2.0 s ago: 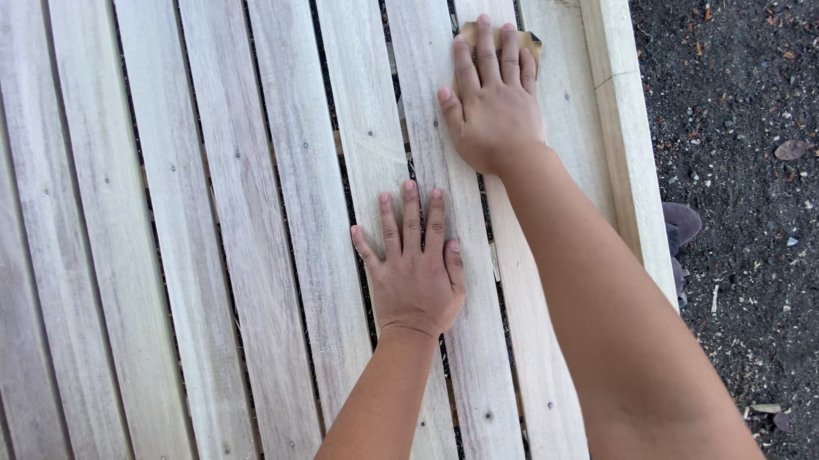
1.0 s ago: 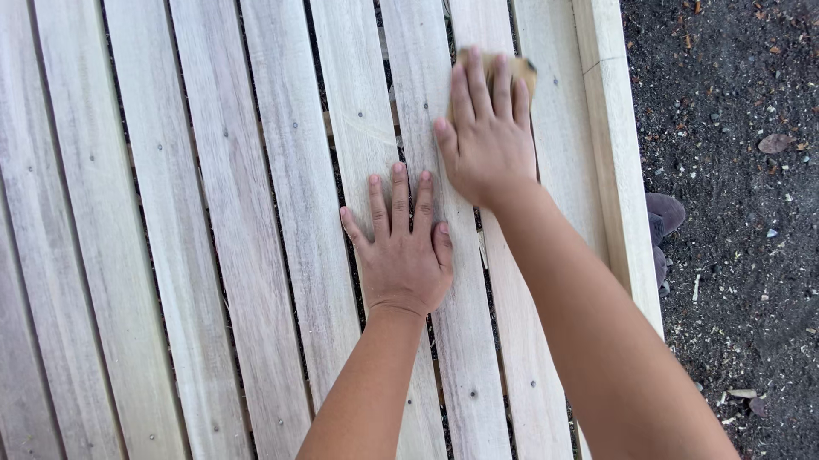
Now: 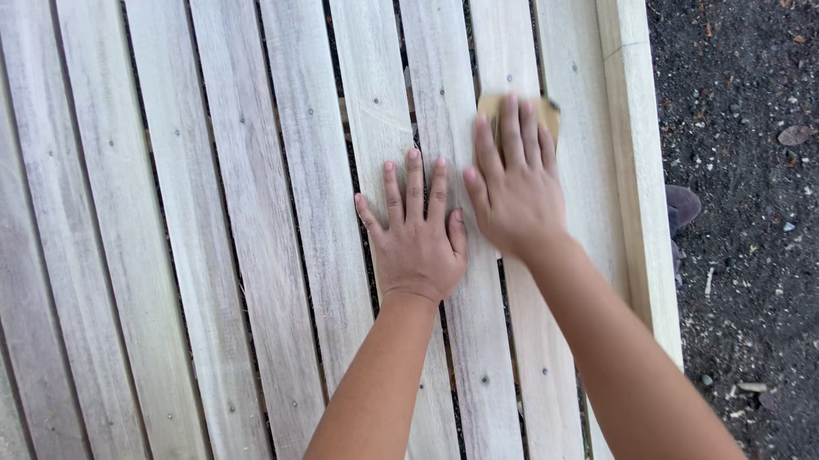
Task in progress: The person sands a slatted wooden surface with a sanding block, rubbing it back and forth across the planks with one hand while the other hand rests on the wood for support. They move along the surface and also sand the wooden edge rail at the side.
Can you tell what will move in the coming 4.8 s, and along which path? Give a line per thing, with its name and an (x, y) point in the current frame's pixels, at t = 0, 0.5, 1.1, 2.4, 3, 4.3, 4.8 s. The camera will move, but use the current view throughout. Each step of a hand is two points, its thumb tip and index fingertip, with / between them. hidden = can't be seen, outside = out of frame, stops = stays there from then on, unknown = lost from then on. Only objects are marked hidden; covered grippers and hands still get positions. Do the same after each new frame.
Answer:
tan sanding block: (517, 125) (518, 185) (534, 308) (513, 135) (539, 330) (511, 141) (527, 275)
right hand: (466, 167)/(485, 111) (474, 223)/(495, 168) (502, 344)/(507, 290) (461, 175)/(485, 118) (500, 365)/(510, 308) (467, 180)/(484, 126) (489, 314)/(501, 260)

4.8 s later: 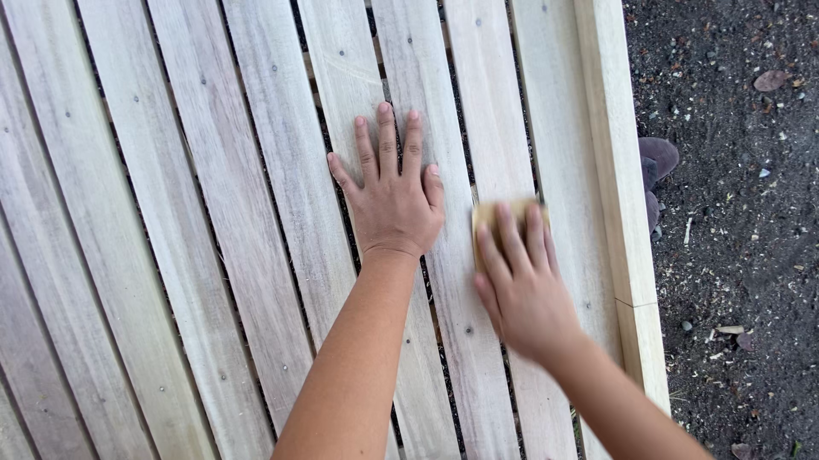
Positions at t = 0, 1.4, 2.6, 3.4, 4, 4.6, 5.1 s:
tan sanding block: (511, 234) (481, 33) (443, 152) (437, 71) (449, 101) (479, 278) (425, 3)
left hand: (429, 167)/(410, 113) (432, 180)/(415, 125) (354, 206)/(319, 163) (376, 243)/(334, 205) (381, 242)/(335, 201) (379, 242)/(335, 200) (381, 248)/(338, 208)
right hand: (475, 274)/(484, 221) (431, 73)/(445, 9) (399, 193)/(416, 134) (383, 111)/(400, 46) (397, 136)/(414, 75) (443, 316)/(450, 263) (371, 51)/outside

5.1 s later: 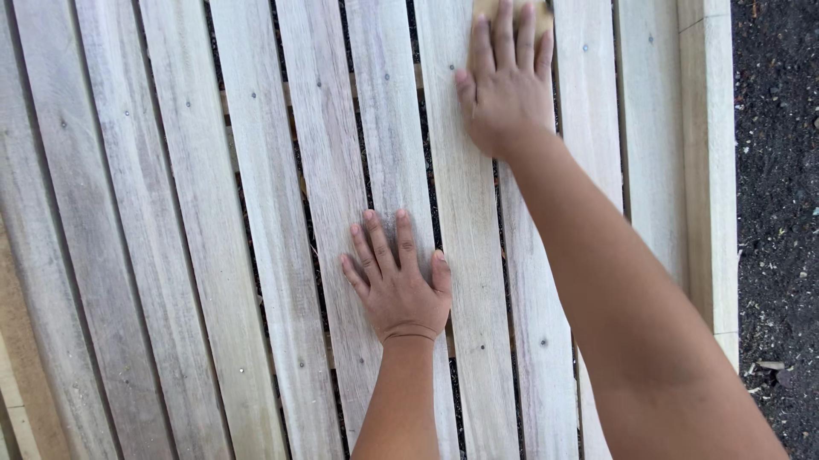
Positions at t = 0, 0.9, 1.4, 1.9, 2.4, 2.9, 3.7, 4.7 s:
tan sanding block: (512, 23) (511, 35) (531, 243) (523, 136) (526, 104) (533, 264) (528, 197) (539, 311)
right hand: (454, 64)/(479, 5) (454, 71)/(478, 8) (481, 277)/(502, 218) (472, 172)/(498, 115) (475, 134)/(492, 79) (492, 305)/(517, 245) (489, 242)/(503, 188) (497, 339)/(508, 281)

